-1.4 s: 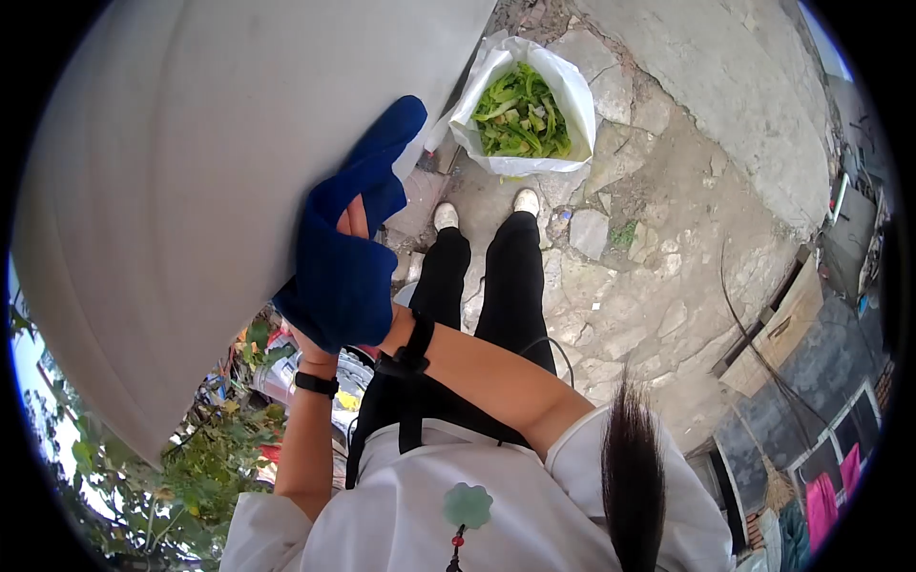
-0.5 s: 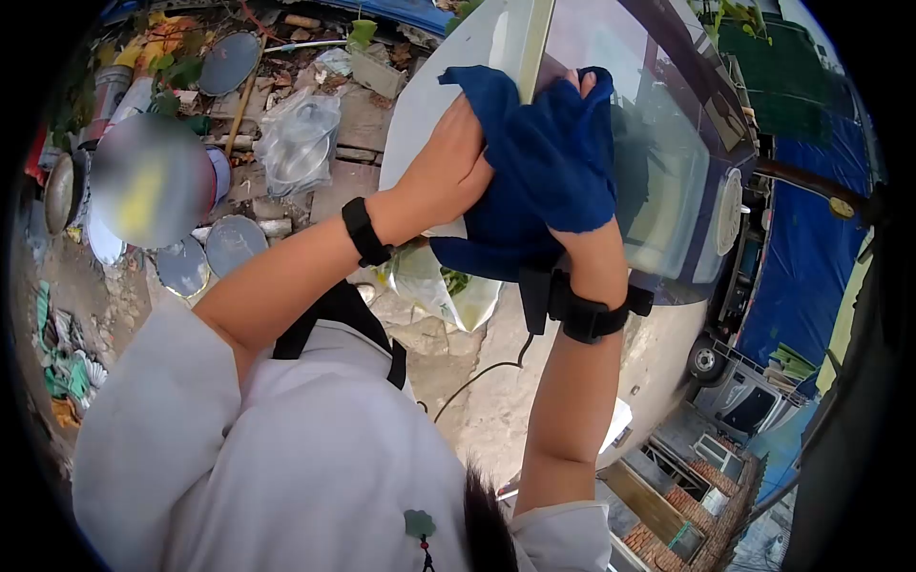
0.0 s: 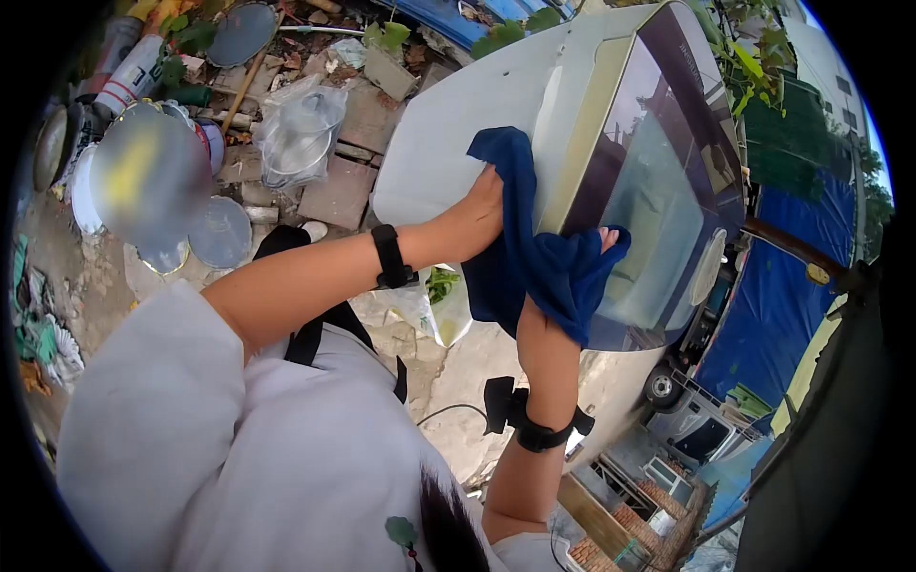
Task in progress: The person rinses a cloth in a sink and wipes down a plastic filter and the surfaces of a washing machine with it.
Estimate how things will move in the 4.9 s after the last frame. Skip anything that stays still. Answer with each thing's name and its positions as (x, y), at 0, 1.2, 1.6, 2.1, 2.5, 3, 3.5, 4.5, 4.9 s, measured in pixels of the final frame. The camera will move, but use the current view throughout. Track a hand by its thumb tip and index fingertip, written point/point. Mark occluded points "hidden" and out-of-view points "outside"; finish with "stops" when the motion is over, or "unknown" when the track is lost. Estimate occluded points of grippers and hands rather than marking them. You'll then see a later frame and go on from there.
dark blue cloth: (527, 250) (569, 161) (584, 137) (565, 164) (519, 247) (495, 236) (442, 218) (423, 195) (522, 176)
left hand: (511, 211)/(530, 169) (593, 107)/(609, 90) (588, 102)/(613, 94) (580, 131)/(586, 106) (500, 262)/(512, 239) (486, 243)/(495, 224) (455, 215)/(450, 207) (404, 192)/(403, 182) (534, 161)/(546, 115)
right hand: (540, 270)/(580, 229) (589, 164)/(608, 154) (623, 120)/(605, 138) (549, 191)/(559, 190) (513, 263)/(584, 207) (511, 254)/(543, 206) (441, 230)/(455, 202) (394, 208)/(414, 175) (454, 239)/(510, 200)

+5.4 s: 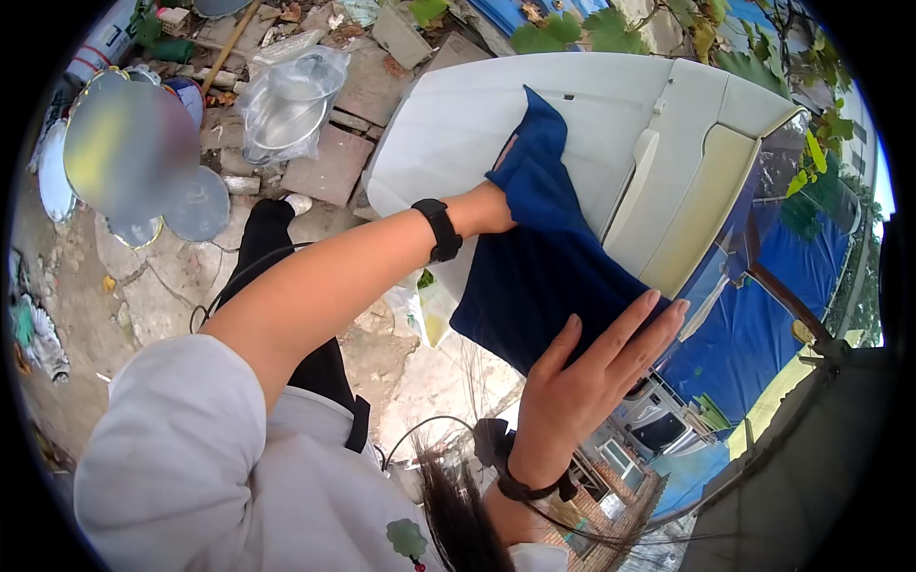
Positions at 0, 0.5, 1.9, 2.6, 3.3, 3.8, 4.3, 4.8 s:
dark blue cloth: (544, 257) (557, 269) (432, 181) (539, 262) (560, 223) (590, 269) (616, 260) (577, 289)
left hand: (531, 211)/(541, 209) (542, 264)/(554, 252) (433, 160)/(436, 161) (577, 268)/(596, 232) (593, 228)/(610, 201) (550, 242)/(557, 230) (591, 253)/(597, 235) (596, 233)/(596, 213)
right hand: (584, 317)/(647, 283) (545, 340)/(587, 304) (406, 212)/(442, 179) (475, 362)/(549, 348) (514, 375)/(514, 348) (594, 344)/(676, 301) (601, 338)/(683, 285) (561, 377)/(646, 337)

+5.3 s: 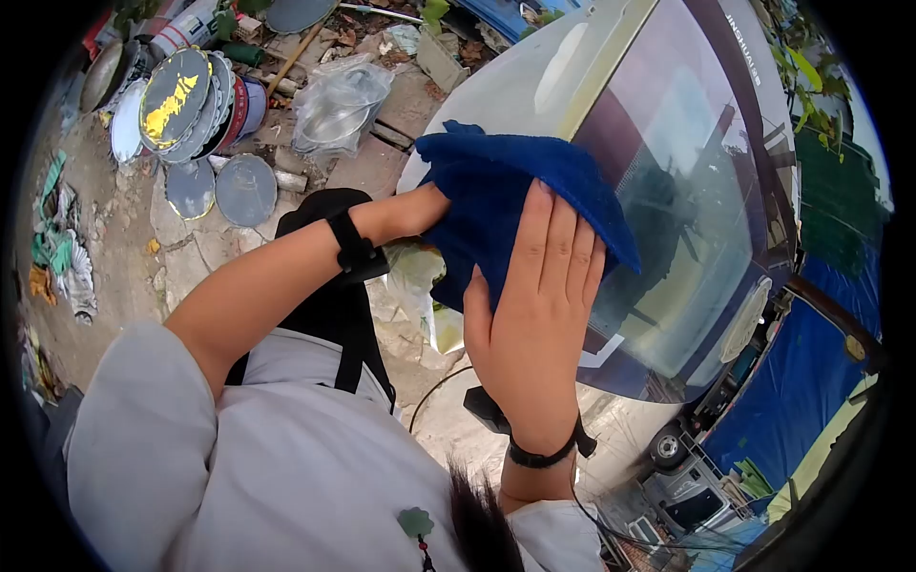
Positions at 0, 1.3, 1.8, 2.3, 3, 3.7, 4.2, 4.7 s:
dark blue cloth: (501, 197) (581, 28) (582, 18) outside (555, 34) (551, 33) (529, 35) (488, 82)
left hand: (484, 194)/(500, 198) (593, 51)/(608, 49) (591, 35)/(604, 38) (637, 25)/(651, 25) (570, 46)/(586, 40) (533, 48)/(543, 42) (554, 49)/(567, 34) (479, 82)/(482, 64)
right hand: (486, 272)/(544, 181) (619, 29)/(621, 1) (623, 22)/(618, 0) outside (594, 37)/(601, 14) (575, 20)/(581, 15) (581, 28)/(571, 10) (603, 102)/(614, 53)

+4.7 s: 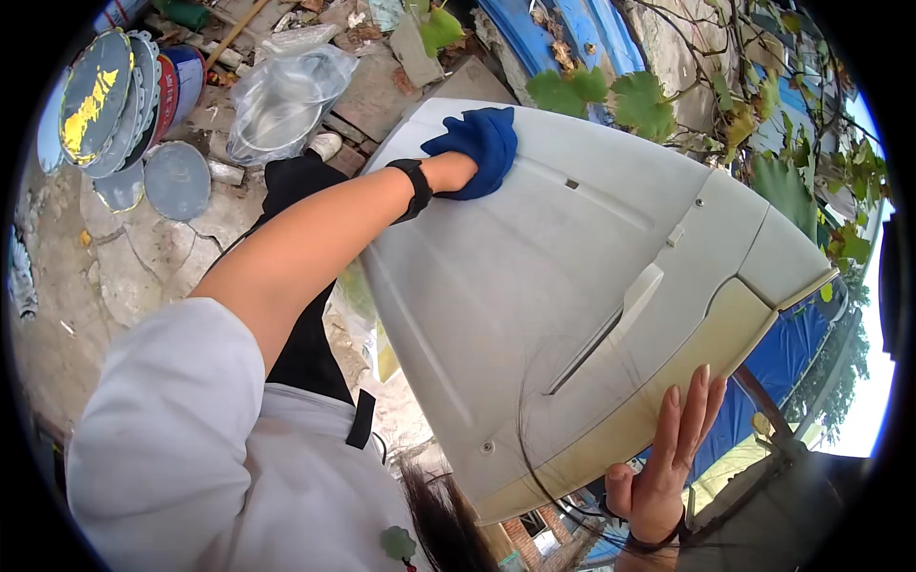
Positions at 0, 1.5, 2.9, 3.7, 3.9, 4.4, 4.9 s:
dark blue cloth: (482, 147) (469, 137) (540, 513) (542, 498) (551, 482) (534, 489) (504, 501)
left hand: (471, 143)/(481, 120) (482, 106)/(502, 95) (515, 514)/(540, 501) (494, 519)/(529, 510) (503, 509)/(546, 501) (465, 501)/(520, 503) (463, 528)/(488, 530)
right hand: (613, 460)/(663, 388) (593, 479)/(653, 423) (570, 527)/(577, 519) (536, 494)/(574, 480) (570, 466)/(602, 454) (542, 485)/(571, 474) (489, 495)/(504, 494)

